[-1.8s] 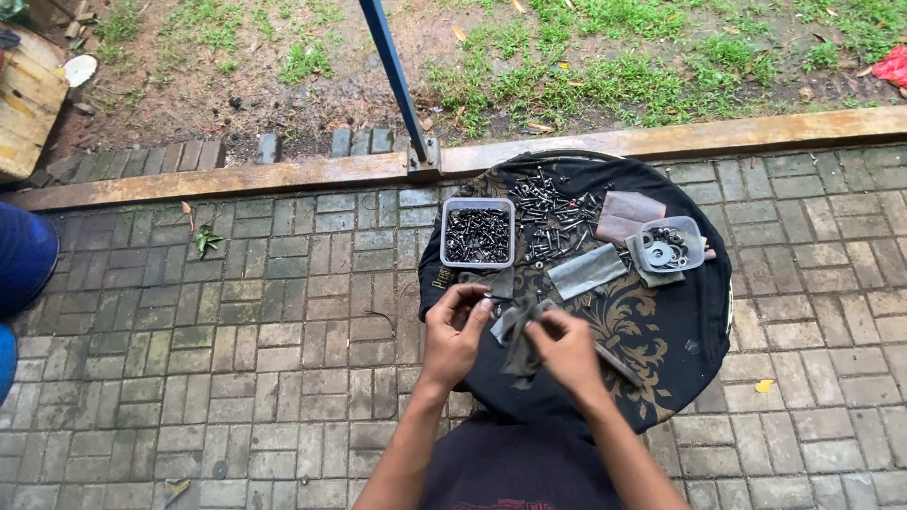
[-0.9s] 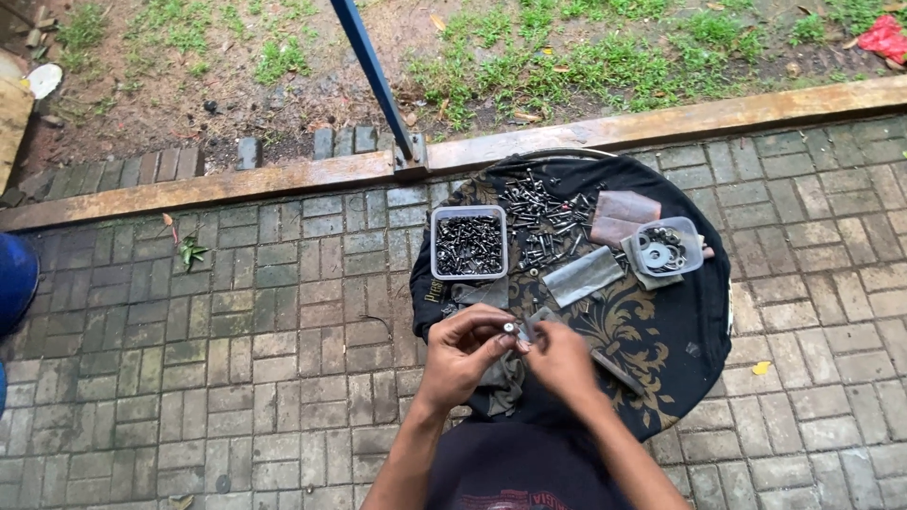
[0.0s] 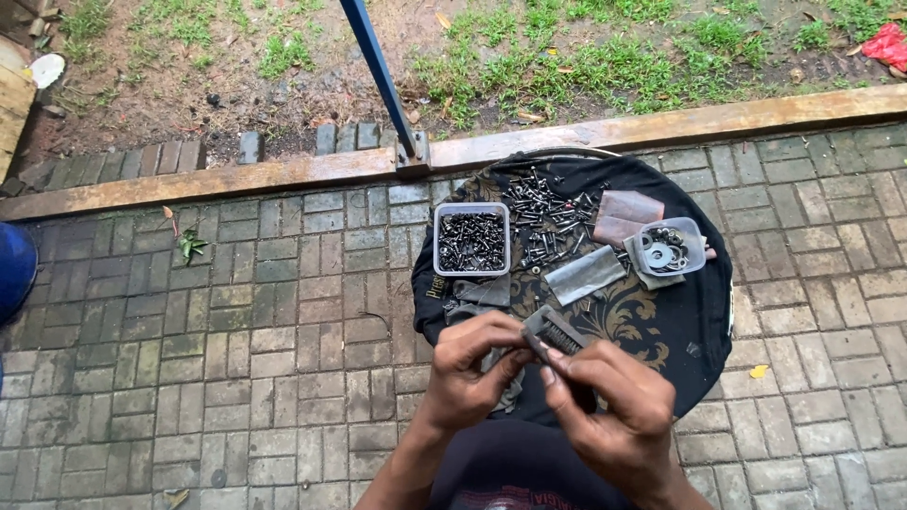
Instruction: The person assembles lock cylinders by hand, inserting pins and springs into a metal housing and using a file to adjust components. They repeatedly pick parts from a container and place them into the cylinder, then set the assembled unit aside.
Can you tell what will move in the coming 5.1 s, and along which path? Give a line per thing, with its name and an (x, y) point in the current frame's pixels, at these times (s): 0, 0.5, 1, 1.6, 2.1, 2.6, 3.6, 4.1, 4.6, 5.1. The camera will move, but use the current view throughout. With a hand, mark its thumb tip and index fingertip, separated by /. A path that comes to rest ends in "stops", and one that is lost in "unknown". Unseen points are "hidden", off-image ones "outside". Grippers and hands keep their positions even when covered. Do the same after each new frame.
small silver bolt: hidden hidden hidden hidden hidden (519, 348) (515, 343) (513, 340) (538, 351) hidden
rolled dark brown sandpaper: (547, 354) (554, 354) (549, 358) (543, 358) (550, 354) (583, 361) (553, 364) (568, 344) (557, 328) (529, 326)
left hand: (531, 353)/(531, 341) (540, 369)/(539, 360) (548, 374)/(545, 363) (536, 358)/(536, 352) (540, 352)/(536, 348) (520, 354)/(514, 348) (552, 381)/(547, 379) (509, 349)/(502, 346) (529, 359)/(523, 355) (536, 345)/(527, 347)
right hand: (546, 369)/(553, 371) (555, 366)/(557, 358) (555, 351)/(566, 364) (552, 351)/(574, 355) (557, 349)/(586, 350) (604, 364)/(604, 349) (565, 351)/(585, 349) (569, 337)/(539, 338) (563, 328)/(555, 321) (547, 355)/(542, 334)

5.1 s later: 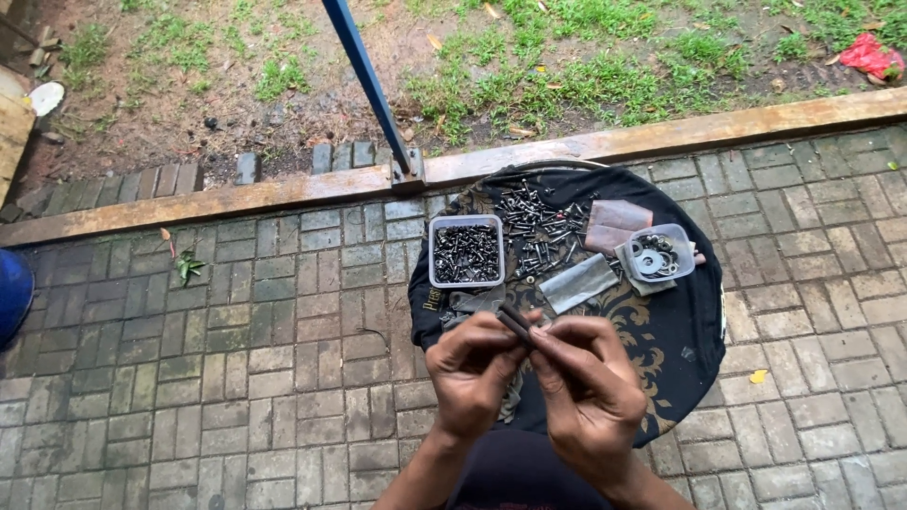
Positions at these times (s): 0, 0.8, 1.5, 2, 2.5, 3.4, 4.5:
small silver bolt: hidden hidden hidden hidden hidden (538, 392) (550, 346)
rolled dark brown sandpaper: (520, 326) (520, 320) (513, 347) (524, 340) (519, 377) (565, 349) (546, 321)
left hand: (527, 345)/(518, 347) (526, 339)/(521, 333) (525, 368)/(516, 369) (532, 359)/(517, 358) (527, 388)/(513, 377) (534, 395)/(523, 388) (546, 353)/(541, 350)
right hand: (538, 354)/(532, 333) (542, 346)/(538, 330) (546, 371)/(541, 348) (549, 364)/(545, 338) (553, 392)/(546, 372) (590, 360)/(593, 347) (569, 340)/(558, 334)

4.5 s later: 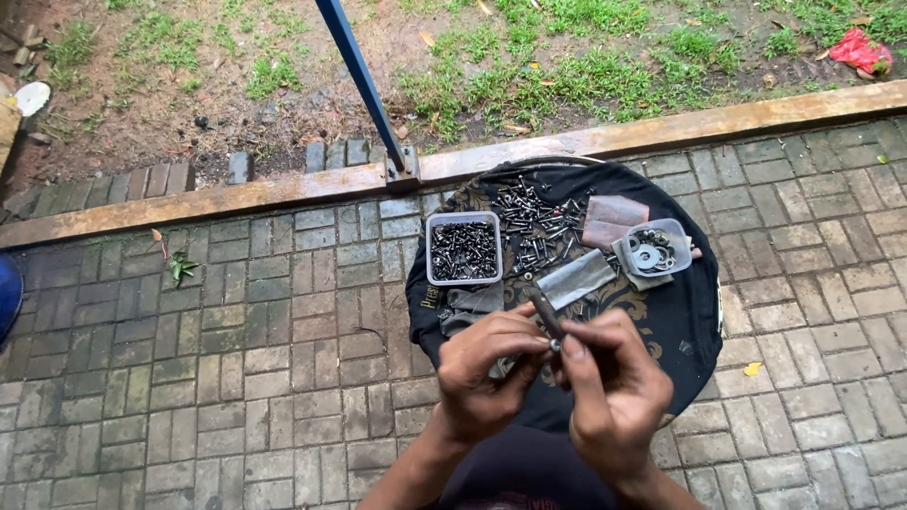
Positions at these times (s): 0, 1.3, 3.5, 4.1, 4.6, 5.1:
small silver bolt: (554, 344) (538, 354) hidden hidden hidden hidden
rolled dark brown sandpaper: (548, 319) (536, 338) hidden (594, 308) (602, 345) (564, 349)
left hand: (550, 352)/(545, 348) (539, 365)/(508, 326) (559, 292)/(554, 280) (561, 303)/(562, 299) (593, 349)/(582, 342) (557, 358)/(545, 355)
right hand: (572, 338)/(561, 332) (561, 353)/(552, 352) unknown

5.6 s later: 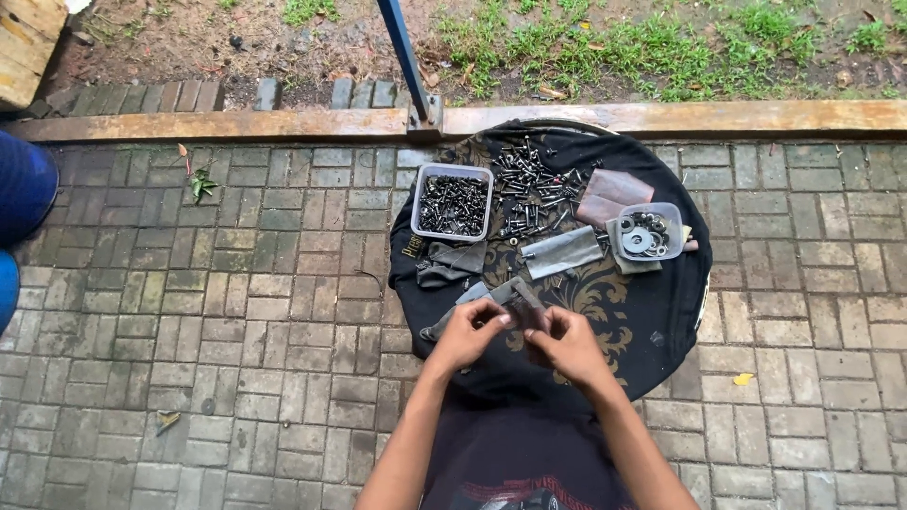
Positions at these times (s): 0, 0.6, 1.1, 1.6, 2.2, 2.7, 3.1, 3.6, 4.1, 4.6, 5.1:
rolled dark brown sandpaper: (526, 317) (550, 315) (551, 278) stops
grey sandpaper strip: (472, 295) (477, 294) (486, 285) (496, 284) (495, 299) (508, 305) (505, 298) (521, 316) (515, 320) (507, 340) (508, 322)
left hand: (510, 317)/(508, 315) (485, 322)/(478, 312) (502, 309)/(496, 284) (494, 300)/(489, 286) (494, 298)/(489, 298) (489, 305)/(478, 292) (472, 289)/(482, 292) (512, 326)/(511, 310) (519, 313)/(520, 311) (517, 307)/(519, 314) (511, 295)/(512, 299)
right hand: (525, 334)/(538, 337) (535, 326)/(538, 319) (549, 295)/(583, 265) (514, 308)/(528, 281) (504, 327)/(496, 327) (525, 323)/(522, 298) (528, 317)/(523, 310) (519, 330)/(517, 315) (522, 322)/(519, 321) stops

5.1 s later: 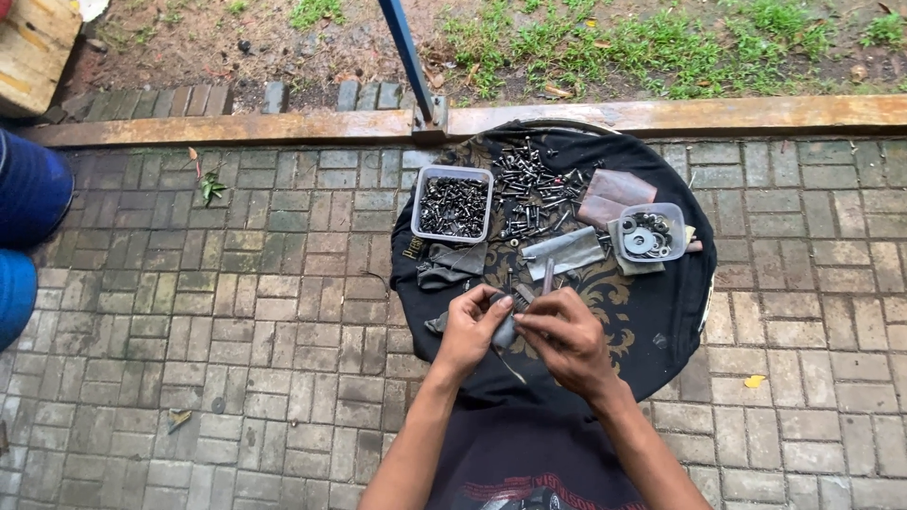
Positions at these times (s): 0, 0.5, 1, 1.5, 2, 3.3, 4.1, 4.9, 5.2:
grey sandpaper strip: (503, 326) (492, 356) (483, 305) (470, 307) stops
small grey sandpaper piece: hidden (518, 325) (528, 321) (518, 326) (521, 331) (592, 290) stops
tiny grey sandpaper scrap: hidden hidden hidden hidden hidden (523, 338) (505, 302) (502, 296) (486, 260)
left hand: (508, 298)/(509, 303) (503, 293)/(503, 296) (505, 298)/(502, 279) (523, 335)/(525, 316) (522, 339)/(524, 340) (515, 317)/(521, 328) (474, 227)/(471, 221) (468, 232)/(464, 216) (456, 221)/(457, 208)
right hand: (518, 323)/(515, 321) (521, 335)/(524, 334) (547, 315)/(552, 315) (531, 324)/(532, 321) (530, 326)/(525, 337) (528, 342)/(528, 336) (502, 305)/(504, 308) (501, 302)/(504, 302) (483, 263)/(489, 256)

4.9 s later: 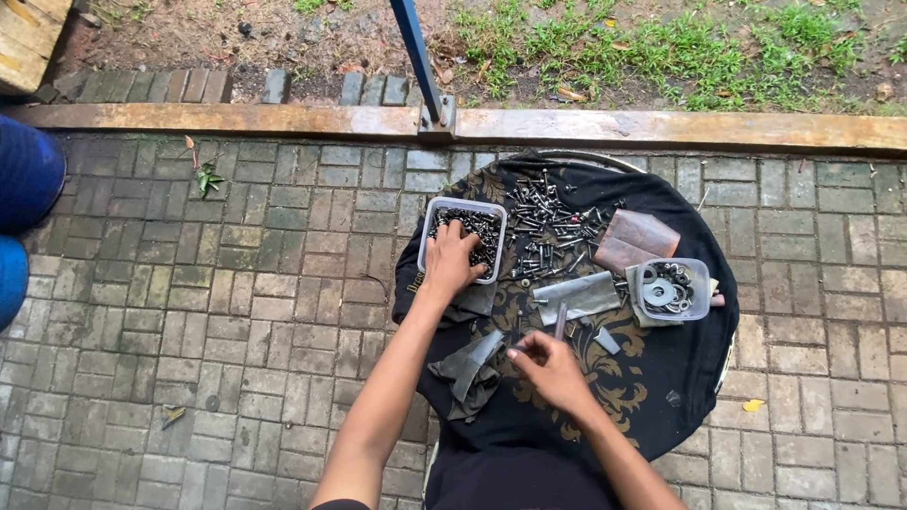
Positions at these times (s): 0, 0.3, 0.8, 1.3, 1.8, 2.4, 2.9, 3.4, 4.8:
tiny grey sandpaper scrap: (514, 348) (499, 310) hidden hidden hidden hidden hidden hidden hidden
small dark metal bolt: hidden hidden hidden hidden hidden hidden (519, 344) (548, 450) (537, 427)
left hand: (479, 267)/(476, 251) (467, 256)/(469, 243) (474, 252)/(465, 249) (468, 248)/(462, 243) (461, 247)/(457, 245) (459, 241)/(457, 221) (518, 356)/(523, 335) (547, 472)/(549, 452) (535, 461)/(538, 452)
right hand: (512, 356)/(516, 354) (495, 314)/(503, 306) (485, 244)/(489, 232) (488, 247)/(484, 239) (471, 225)/(479, 228) (470, 214)/(467, 216) (524, 333)/(540, 360) (567, 425)/(568, 460) (551, 417)/(559, 411)

